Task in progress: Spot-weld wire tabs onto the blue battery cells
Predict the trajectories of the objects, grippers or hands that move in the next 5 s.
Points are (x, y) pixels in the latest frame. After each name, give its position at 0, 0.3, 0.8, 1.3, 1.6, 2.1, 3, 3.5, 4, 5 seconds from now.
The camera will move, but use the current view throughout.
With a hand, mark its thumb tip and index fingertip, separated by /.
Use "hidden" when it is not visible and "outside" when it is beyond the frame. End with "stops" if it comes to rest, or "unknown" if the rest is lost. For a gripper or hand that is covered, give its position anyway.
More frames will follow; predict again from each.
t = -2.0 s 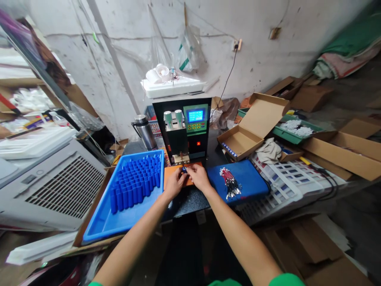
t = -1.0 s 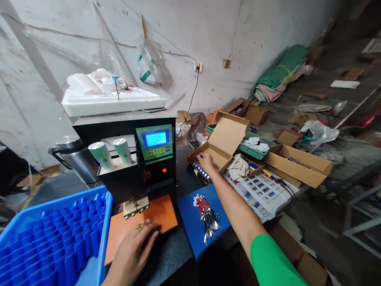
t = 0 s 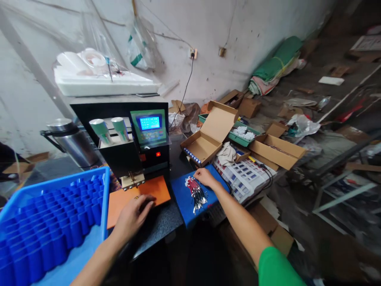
blue battery cell: hidden hidden hidden hidden hidden hidden (82, 220) (139, 197) stops
red and black wire lead with tabs: hidden hidden (202, 168) (168, 198) (157, 210) (140, 234) (162, 221) (165, 202) (146, 192) (144, 191)
left hand: (153, 202)/(154, 200) (152, 202)/(153, 201) (153, 201)/(154, 199) (164, 209)/(166, 201) (154, 215)/(156, 213) (131, 240)/(136, 237) (99, 218)/(94, 209) (144, 199)/(143, 200) (145, 200)/(146, 194) (145, 200)/(146, 191)
right hand: (195, 175)/(194, 179) (188, 176)/(189, 178) (201, 161)/(202, 165) (168, 185)/(171, 188) (162, 192)/(159, 196) (145, 230)/(149, 230) (160, 219)/(164, 221) (164, 200)/(166, 202) (146, 189)/(147, 190) (141, 190)/(142, 192)

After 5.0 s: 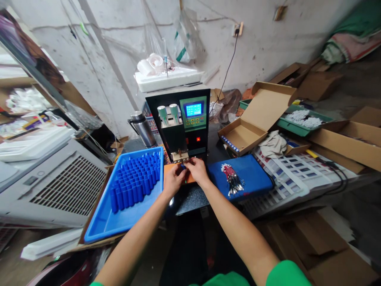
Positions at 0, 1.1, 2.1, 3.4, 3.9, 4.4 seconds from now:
red and black wire lead with tabs: (186, 163) (186, 165) (187, 164) (186, 175) (193, 167) (193, 165)
left hand: (186, 169)/(187, 164) (187, 170)/(187, 164) (187, 170)/(188, 166) (185, 178)/(185, 181) (187, 178)/(190, 166) (187, 170)/(184, 173)
right hand: (184, 162)/(184, 163) (185, 163)/(185, 164) (187, 163)/(187, 165) (185, 176)/(186, 177) (194, 164)/(196, 168) (194, 163)/(196, 167)

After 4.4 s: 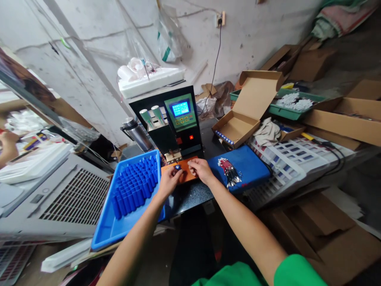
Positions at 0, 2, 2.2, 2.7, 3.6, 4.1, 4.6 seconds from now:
blue battery cell: (177, 168) (178, 168) (178, 168) (179, 169) (180, 169) (202, 140) (216, 125)
left hand: (183, 170)/(180, 174) (182, 170)/(183, 168) stops
right hand: (187, 162)/(191, 166) (179, 162)/(180, 166) (179, 162)/(180, 166) unknown

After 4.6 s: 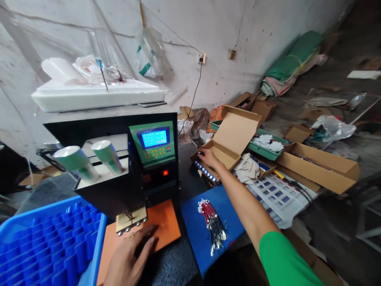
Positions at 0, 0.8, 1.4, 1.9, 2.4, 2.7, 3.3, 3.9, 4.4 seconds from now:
blue battery cell: hidden hidden hidden hidden hidden hidden hidden outside (141, 238)
red and black wire lead with tabs: hidden hidden hidden (220, 189) (197, 225) (162, 264) outside outside (175, 266)
left hand: (153, 239)/(155, 226) (155, 235)/(157, 226) (157, 234)/(159, 225) (157, 235)/(158, 225) (174, 256)/(173, 239) (165, 272)/(167, 263) outside outside (145, 243)/(145, 239)
right hand: (199, 154)/(196, 153) (210, 152)/(207, 153) (211, 199)/(211, 202) (220, 185)/(219, 187) (201, 208)/(200, 207) (167, 243)/(169, 239) outside outside/(167, 285) (175, 261)/(176, 261)

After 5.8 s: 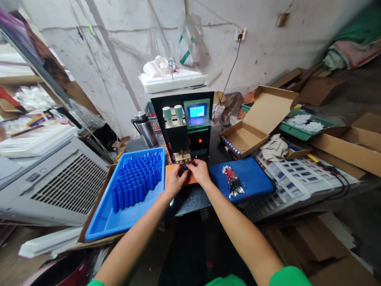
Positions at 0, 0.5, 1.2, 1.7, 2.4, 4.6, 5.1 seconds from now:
left hand: (188, 170)/(188, 165) (188, 170)/(188, 166) (187, 170)/(186, 165) (185, 178)/(186, 182) (189, 178)/(191, 168) (188, 170)/(188, 168) (188, 171)/(188, 168)
right hand: (187, 162)/(186, 164) (186, 162)/(186, 164) (191, 166)/(194, 172) (191, 166)/(194, 172) (196, 165)/(197, 170) (186, 162)/(187, 165) (186, 163)/(187, 166)

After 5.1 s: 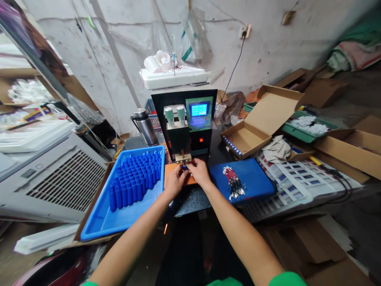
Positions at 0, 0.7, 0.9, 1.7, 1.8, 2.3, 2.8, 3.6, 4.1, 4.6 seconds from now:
blue battery cell: (184, 168) (186, 168) (198, 162) (224, 132) hidden hidden hidden hidden hidden hidden
shallow cardboard box with hinged lid: (254, 130) (254, 130) (254, 130) (254, 130) (254, 130) (254, 130) (247, 126) (237, 129) stops
left hand: (188, 170)/(188, 168) (188, 171)/(189, 169) (189, 173)/(190, 169) (191, 181)/(193, 171) (192, 180)/(193, 171) (192, 178)/(194, 171) (190, 180)/(194, 169) (221, 163)/(220, 162) (242, 158)/(248, 155) (232, 152)/(228, 147)
right hand: (187, 162)/(187, 165) (185, 169)/(185, 168) (200, 157)/(200, 156) (225, 128)/(223, 134) (228, 127)/(226, 132) (255, 142)/(255, 141) (247, 138)/(246, 140) (255, 145)/(252, 141) (254, 146)/(254, 141) (255, 146)/(256, 141)

